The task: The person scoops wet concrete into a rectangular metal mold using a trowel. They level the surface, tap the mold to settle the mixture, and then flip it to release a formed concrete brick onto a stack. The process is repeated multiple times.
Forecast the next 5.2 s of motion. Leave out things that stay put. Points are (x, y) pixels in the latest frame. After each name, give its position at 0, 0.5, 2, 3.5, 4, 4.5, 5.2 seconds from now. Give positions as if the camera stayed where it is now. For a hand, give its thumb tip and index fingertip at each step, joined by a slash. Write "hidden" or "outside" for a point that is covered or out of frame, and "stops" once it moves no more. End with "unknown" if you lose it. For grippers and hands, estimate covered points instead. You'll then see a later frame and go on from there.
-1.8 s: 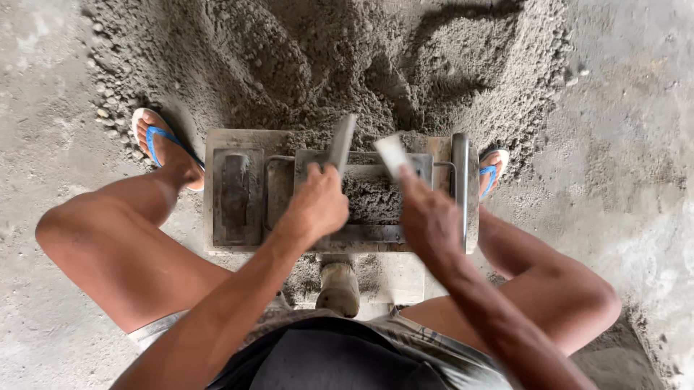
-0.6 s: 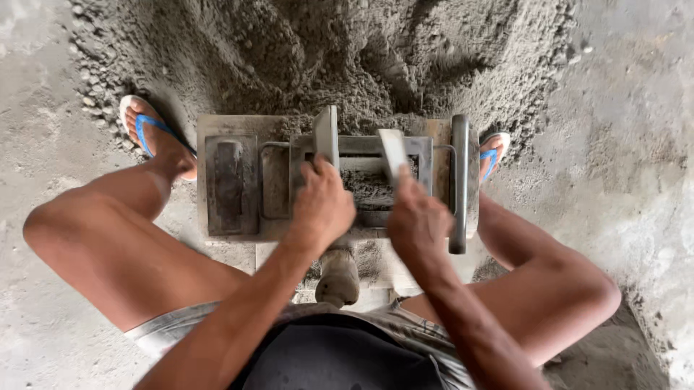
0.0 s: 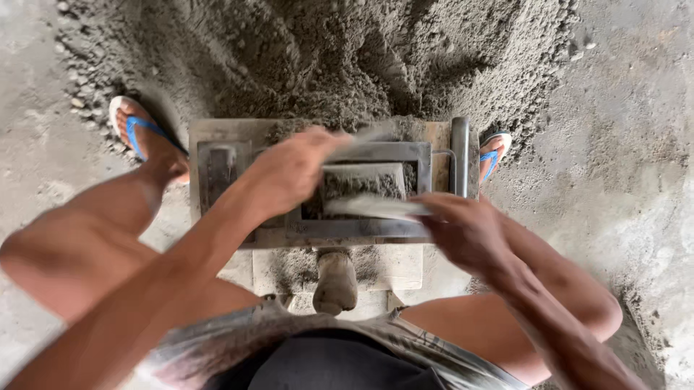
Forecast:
flat metal scraper plate: (352, 141) (275, 71) (329, 57) stops
flat metal scraper plate: (377, 207) (454, 83) (406, 66) stops
wooden tamper block with handle: hidden (183, 307) (183, 307) (368, 186) (365, 188) (354, 191) (350, 191)
steel pipe: (459, 168) (459, 168) hidden (457, 189) (502, 180) (404, 257) (440, 227)
left hand: (308, 179)/(328, 152) (263, 78)/(262, 63) (133, 280)/(128, 264) (429, 218)/(405, 179) (421, 210)/(408, 183) (327, 243)/(328, 172) (326, 238)/(325, 175)
right hand: (420, 221)/(408, 216) (447, 84)/(449, 91) (64, 264)/(84, 253) (452, 180)/(468, 177) (510, 162)/(507, 174) (388, 234)/(389, 254) (425, 268)/(415, 248)

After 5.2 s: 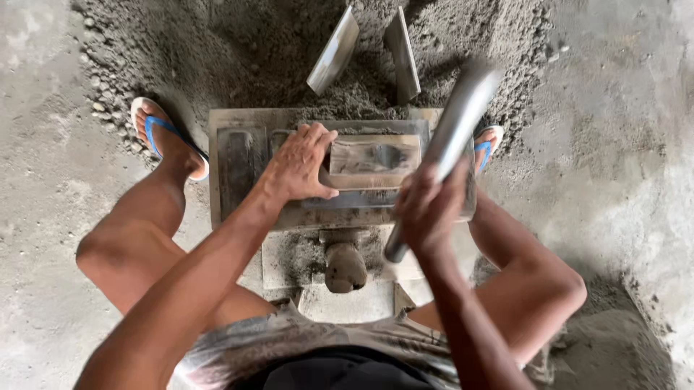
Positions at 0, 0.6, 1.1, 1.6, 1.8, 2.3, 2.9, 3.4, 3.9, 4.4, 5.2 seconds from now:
wooden tamper block with handle: (358, 161) (358, 162) (363, 161) (369, 158) (366, 161) (367, 162) (110, 142) (163, 297) (184, 280) (210, 259) (210, 259)
steel pipe: (441, 160) (400, 190) (392, 199) (409, 208) (448, 203) (438, 187) stops
left hand: (338, 200)/(335, 142) (335, 197)/(336, 142) (331, 201)/(338, 143) (345, 194)/(341, 140) (386, 191)/(375, 149) (383, 183)/(374, 149) (158, 150)/(114, 108) (184, 295)/(161, 285) (261, 126)/(254, 97) (304, 186)/(304, 155) (680, 295)/(627, 281)
right hand: (432, 173)/(421, 173) (398, 157)/(389, 203) (378, 179)/(380, 207) (416, 175)/(395, 206) (452, 171)/(435, 200) (472, 201)/(464, 203) (157, 110)/(168, 122) (142, 263)/(153, 265) (351, 166)/(355, 147) (321, 191)/(324, 149) (557, 310)/(574, 315)

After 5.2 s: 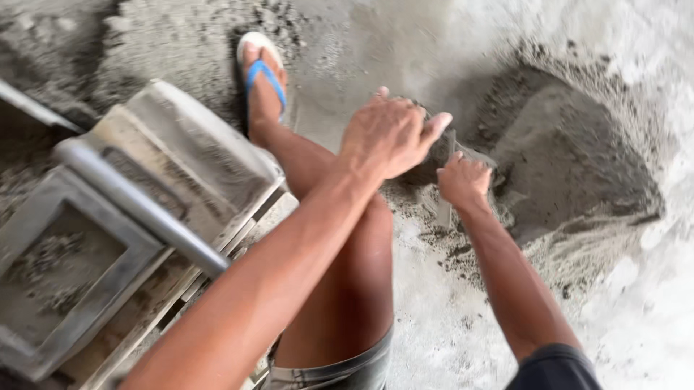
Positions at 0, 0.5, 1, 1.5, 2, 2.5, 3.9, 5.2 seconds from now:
rectangular steel trowel: (447, 179) (465, 232) (432, 223) (502, 150) (129, 216) outside (60, 180) outside
left hand: (450, 128)/(414, 141) (503, 167)/(464, 185) (521, 153)/(486, 165) (440, 81)/(417, 88) outside outside outside outside
right hand: (439, 178)/(462, 164) (453, 244)/(465, 240) (423, 220)/(420, 218) (481, 169)/(492, 168) (139, 248)/(156, 226) (52, 254)/(24, 229) (84, 185)/(93, 169) outside

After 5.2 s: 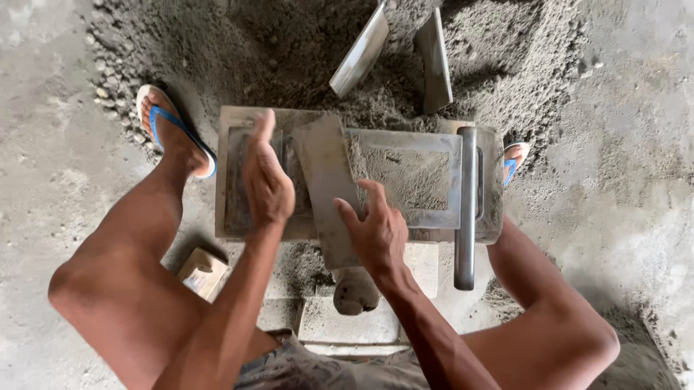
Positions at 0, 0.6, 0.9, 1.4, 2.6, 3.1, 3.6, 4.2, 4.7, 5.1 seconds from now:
rectangular steel trowel: (331, 191) (485, 173) (428, 158) (473, 183) (455, 188) (345, 184) (468, 172) (636, 354) hidden hidden
left hand: (263, 154)/(273, 118) (350, 164)/(351, 135) (352, 159)/(351, 128) (337, 164)/(343, 132) (351, 167)/(354, 136) (343, 167)/(335, 132) (411, 119)/(433, 102) outside/(670, 329) (585, 248)/(568, 247) (321, 159)/(326, 143)
right hand: (339, 211)/(361, 193) (488, 190)/(497, 188) (447, 171)/(451, 163) (469, 207)/(492, 202) (460, 204)/(469, 210) (350, 199)/(357, 205) (489, 197)/(479, 201) (632, 368)/(652, 361) (618, 241)/(609, 269) (387, 187)/(372, 183)

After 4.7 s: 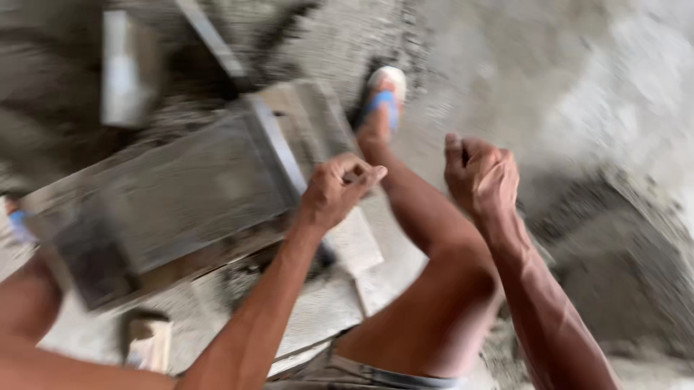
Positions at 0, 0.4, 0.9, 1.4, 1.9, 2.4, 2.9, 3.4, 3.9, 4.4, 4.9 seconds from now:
steel pipe: (286, 171) (286, 171) (286, 171) (296, 184) (304, 184) (297, 202) (190, 242) (163, 208) (180, 245) (220, 224) (186, 207)
dark metal press lid: (92, 257) (92, 257) (92, 257) (198, 193) (206, 194) (206, 192) (198, 190) (188, 197) (193, 194) (198, 192) (189, 198)
left hand: (382, 177)/(378, 182) (39, 224)/(41, 204) (68, 237)/(25, 256) (190, 217)/(162, 182) (218, 210)/(195, 177) (224, 206)/(202, 160) (173, 249)/(141, 189) (170, 252)/(127, 191) (171, 248)/(129, 188) (177, 251)/(137, 188) (174, 249)/(130, 191)
right hand: (449, 144)/(458, 177) (115, 221)/(99, 224) (144, 235)/(128, 234) (290, 184)/(306, 188) (309, 176)/(318, 178) (293, 184)/(309, 169) (129, 230)/(159, 251) (93, 198)/(138, 218) (129, 225)/(160, 255) (180, 210)/(204, 236) (139, 214)/(180, 227)

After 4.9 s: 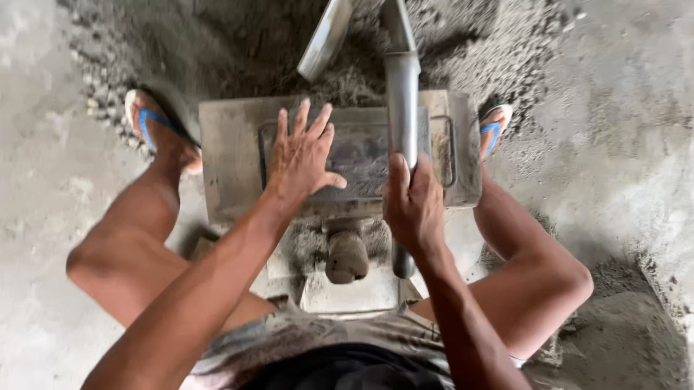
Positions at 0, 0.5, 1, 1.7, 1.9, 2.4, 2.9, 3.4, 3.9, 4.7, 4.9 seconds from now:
steel pipe: (403, 165) (378, 193) (381, 193) (465, 157) (461, 145) stops
dark metal press lid: (352, 155) (357, 154) (364, 149) (362, 154) (362, 154) (355, 158) (358, 286) (363, 281) (360, 294) (361, 275) (348, 274)
rectangular metal mold with handles: (356, 156) (356, 156) (356, 156) (356, 156) (361, 155) (354, 155) (362, 278) (359, 257) (355, 247) stops
left hand: (346, 193)/(331, 134) (346, 196)/(332, 135) (351, 187)/(336, 128) (279, 118)/(277, 133) (274, 115)/(277, 135) (297, 85)/(286, 106) (282, 231)/(280, 248) (281, 232)/(288, 253) (285, 254)/(283, 259) (390, 313)/(377, 277) (373, 299)/(364, 263)
right hand: (401, 160)/(397, 178) (369, 166)/(365, 194) (374, 173)/(371, 202) (457, 150)/(471, 154) (471, 129)/(472, 123) (449, 163)/(444, 173) (444, 254)/(419, 261) (445, 235)/(446, 238) (427, 237)/(424, 239) (426, 298)/(421, 272) (408, 284)/(402, 261)

